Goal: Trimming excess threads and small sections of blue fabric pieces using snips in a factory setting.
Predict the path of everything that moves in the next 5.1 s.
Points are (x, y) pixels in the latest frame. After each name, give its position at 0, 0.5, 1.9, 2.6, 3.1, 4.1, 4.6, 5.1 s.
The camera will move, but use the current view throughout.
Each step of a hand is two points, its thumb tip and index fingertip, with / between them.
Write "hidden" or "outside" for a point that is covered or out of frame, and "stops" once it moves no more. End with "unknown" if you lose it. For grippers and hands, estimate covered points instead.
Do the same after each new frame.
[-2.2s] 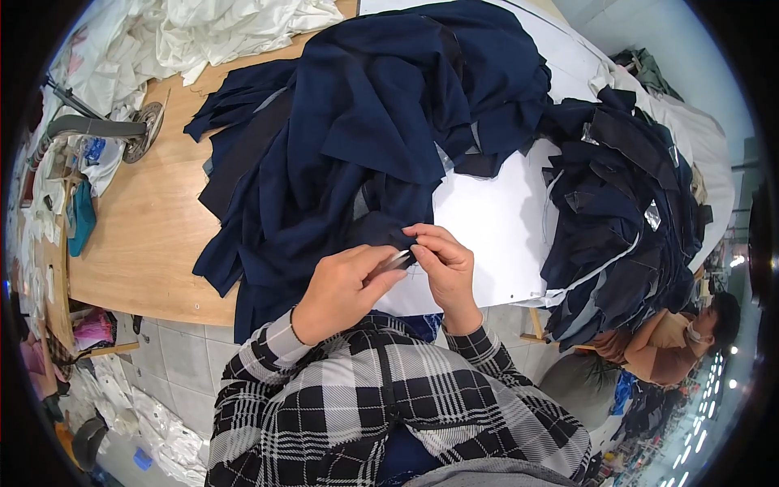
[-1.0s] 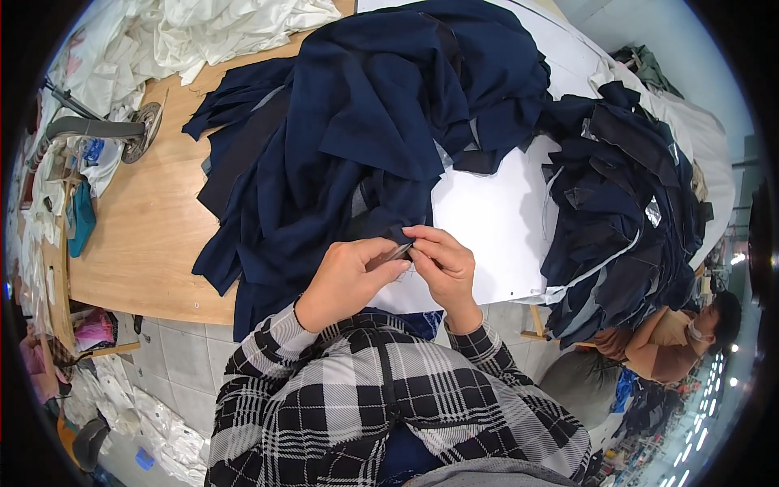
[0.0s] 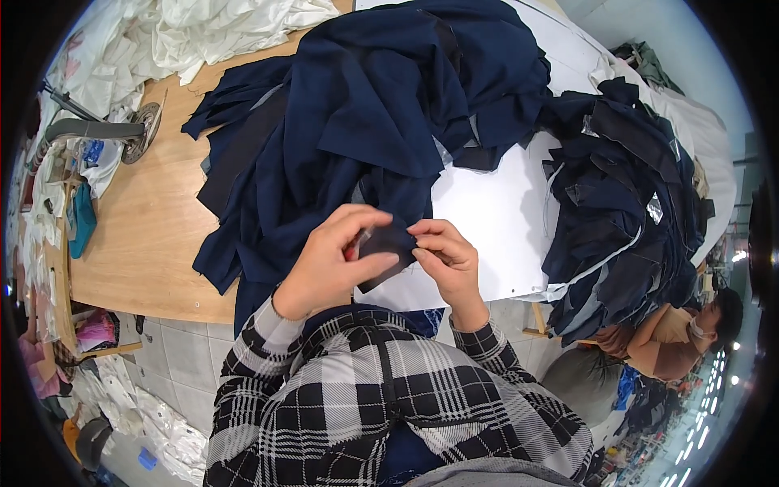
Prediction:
red-handled thread snips: (357, 246) (373, 244) (356, 239) (356, 233) (356, 233) (366, 249) (364, 227) (370, 221)
left hand: (392, 261)/(390, 234) (395, 257)/(389, 247) (389, 245)/(389, 241) (387, 242)/(385, 241) (385, 239)/(384, 239) (391, 254)/(391, 252) (391, 238)/(388, 242) (393, 228)/(393, 234)
right hand: (416, 252)/(413, 244) (409, 257)/(408, 253) (398, 258)/(400, 238) (400, 247)/(409, 240) (403, 245)/(410, 204) (408, 262)/(400, 213) (409, 251)/(402, 209) (408, 242)/(404, 204)

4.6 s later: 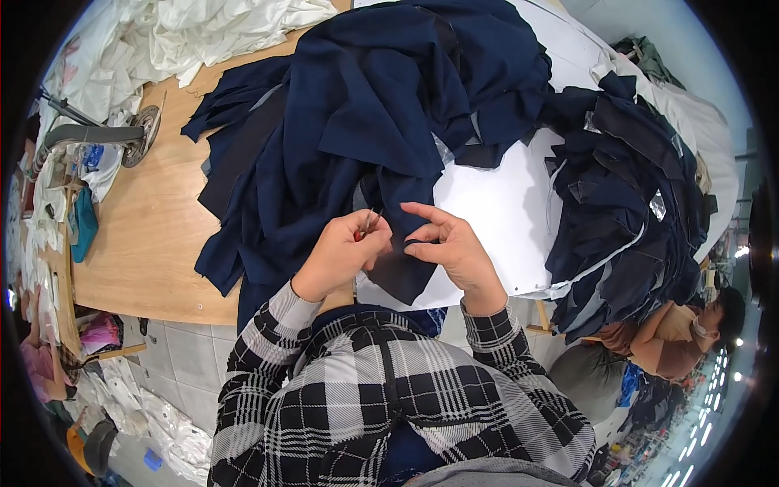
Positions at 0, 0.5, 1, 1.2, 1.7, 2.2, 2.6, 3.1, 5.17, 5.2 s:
red-handled thread snips: (365, 228) (371, 221) (369, 226) (369, 225) (368, 222) (362, 227) (369, 221) (390, 268) hidden hidden
left hand: (393, 238)/(389, 242) (394, 228)/(394, 233) (397, 234)/(395, 238) (397, 235)/(395, 238) (393, 232)/(394, 237) (395, 233)/(393, 233) (399, 231)/(400, 225) (390, 246)/(400, 240) (386, 244)/(390, 232) (384, 241)/(388, 230)
right hand: (410, 251)/(403, 208) (410, 242)/(406, 203) (404, 238)/(399, 228) (405, 234)/(403, 231) (418, 223)/(415, 214) (414, 239)/(416, 199) (414, 240)/(416, 201) (422, 236)/(424, 235) (409, 241)/(414, 204) (410, 240)/(414, 201)

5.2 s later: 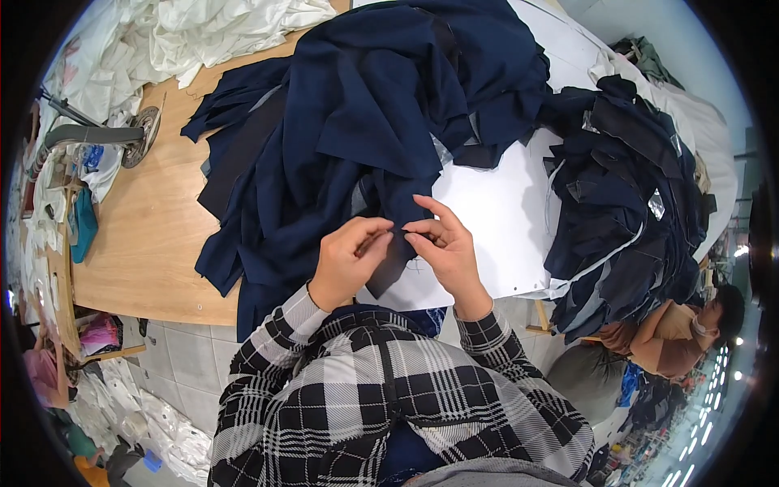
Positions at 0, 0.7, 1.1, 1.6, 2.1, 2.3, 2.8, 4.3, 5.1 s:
navy garment piece with dark facing: (382, 134) (388, 128) (354, 138) (377, 98) (419, 124) (549, 206) (426, 11) (678, 173) (660, 152)
left hand: (385, 241)/(388, 229) (388, 235)/(386, 223) (143, 321)/(150, 291) (211, 267)/(193, 255) (220, 223)/(194, 190) (320, 277)/(322, 223) (308, 87)/(297, 46) (297, 253)/(294, 240) (344, 253)/(341, 247)
right hand: (410, 240)/(414, 201) (398, 251)/(400, 202) (442, 118)/(466, 87) (416, 63)/(440, 51) (717, 277)/(716, 224) unknown

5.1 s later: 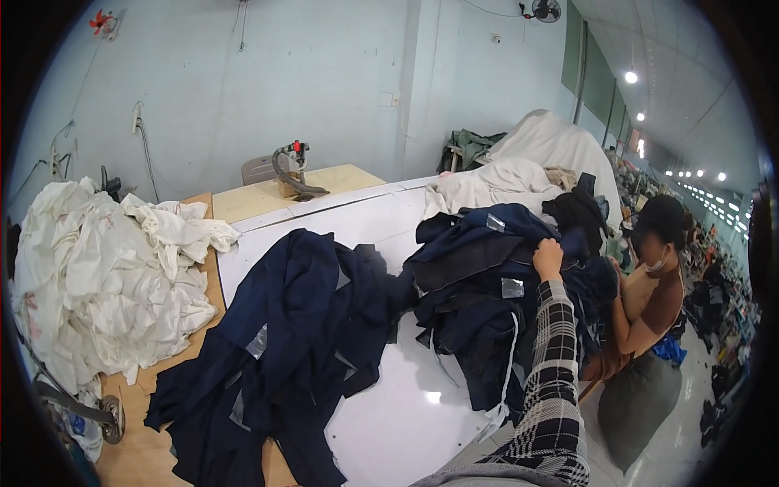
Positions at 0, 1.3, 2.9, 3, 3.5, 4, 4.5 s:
red-handled thread snips: hidden (310, 465) hidden (221, 470) (237, 486) outside outside
navy garment piece with dark facing: (487, 243) (279, 422) stops
navy garment piece with gray lining: (310, 323) (315, 415) (279, 393) (283, 405) (284, 417) (264, 438) (267, 431)
left hand: outside (324, 468)/(312, 453) (225, 471)/(224, 462) (235, 467)/(235, 461) outside outside outside/(294, 481)
right hand: (534, 251)/(538, 246) outside/(357, 476) (307, 165)/(312, 143) (326, 220)/(326, 189) (351, 415)/(339, 403) outside (319, 480)/(316, 476)

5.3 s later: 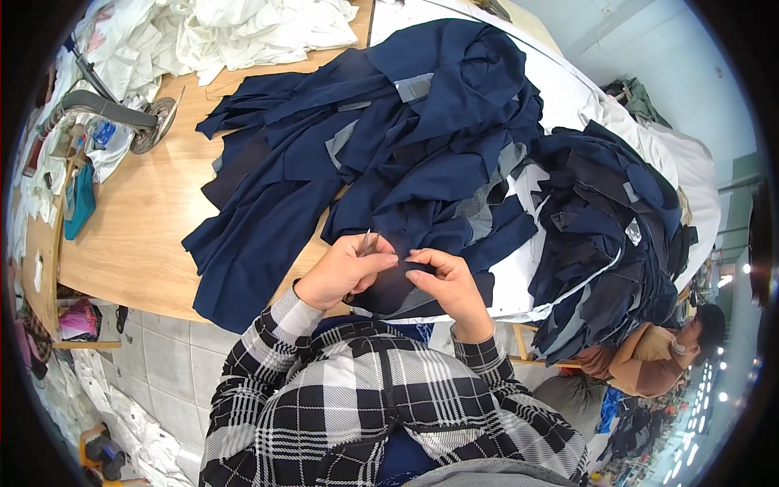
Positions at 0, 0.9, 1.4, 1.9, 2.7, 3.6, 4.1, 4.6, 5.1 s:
red-handled thread snips: (368, 246) (369, 252) (389, 274) (392, 274) (358, 253) (374, 243) (376, 251) stops
left hand: (394, 258)/(391, 262) (396, 259)/(393, 246) (394, 295)/(381, 266) (397, 292)/(383, 265) (387, 267)/(390, 252) (396, 254)/(396, 261) (400, 269)/(400, 266) (407, 273)/(402, 263) (401, 271)/(400, 267)
right hand: (410, 278)/(406, 268) (413, 271)/(406, 258) (410, 279)/(401, 255) (410, 279)/(401, 257) (417, 285)/(429, 222) (423, 263)/(419, 256) (425, 274)/(420, 276) (421, 270)/(429, 251) (414, 273)/(413, 256)

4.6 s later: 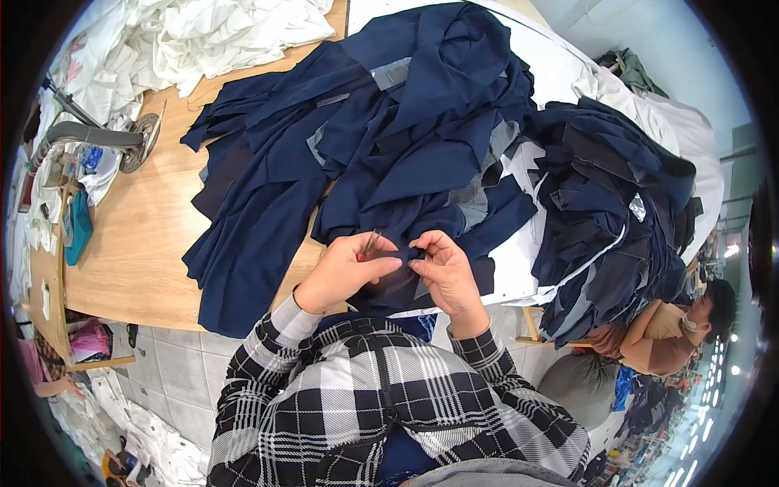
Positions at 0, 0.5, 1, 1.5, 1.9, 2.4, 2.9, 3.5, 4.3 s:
red-handled thread snips: (368, 247) (369, 248) (363, 241) (346, 235) (359, 252) (375, 245) stops
left hand: (398, 268)/(393, 257) (392, 266)/(392, 261) (388, 260)/(387, 249) (377, 244)/(364, 210) (396, 268)/(392, 234) (413, 267)/(406, 258) (399, 264)/(399, 262) (400, 265)/(399, 262) (400, 258)/(398, 261)
right hand: (413, 262)/(420, 243) (406, 266)/(405, 249) (406, 275)/(401, 271) (413, 262)/(408, 252) (418, 259)/(417, 251) (422, 266)/(427, 257) (419, 263)/(406, 246) (418, 266)/(413, 257) (405, 276)/(402, 268)

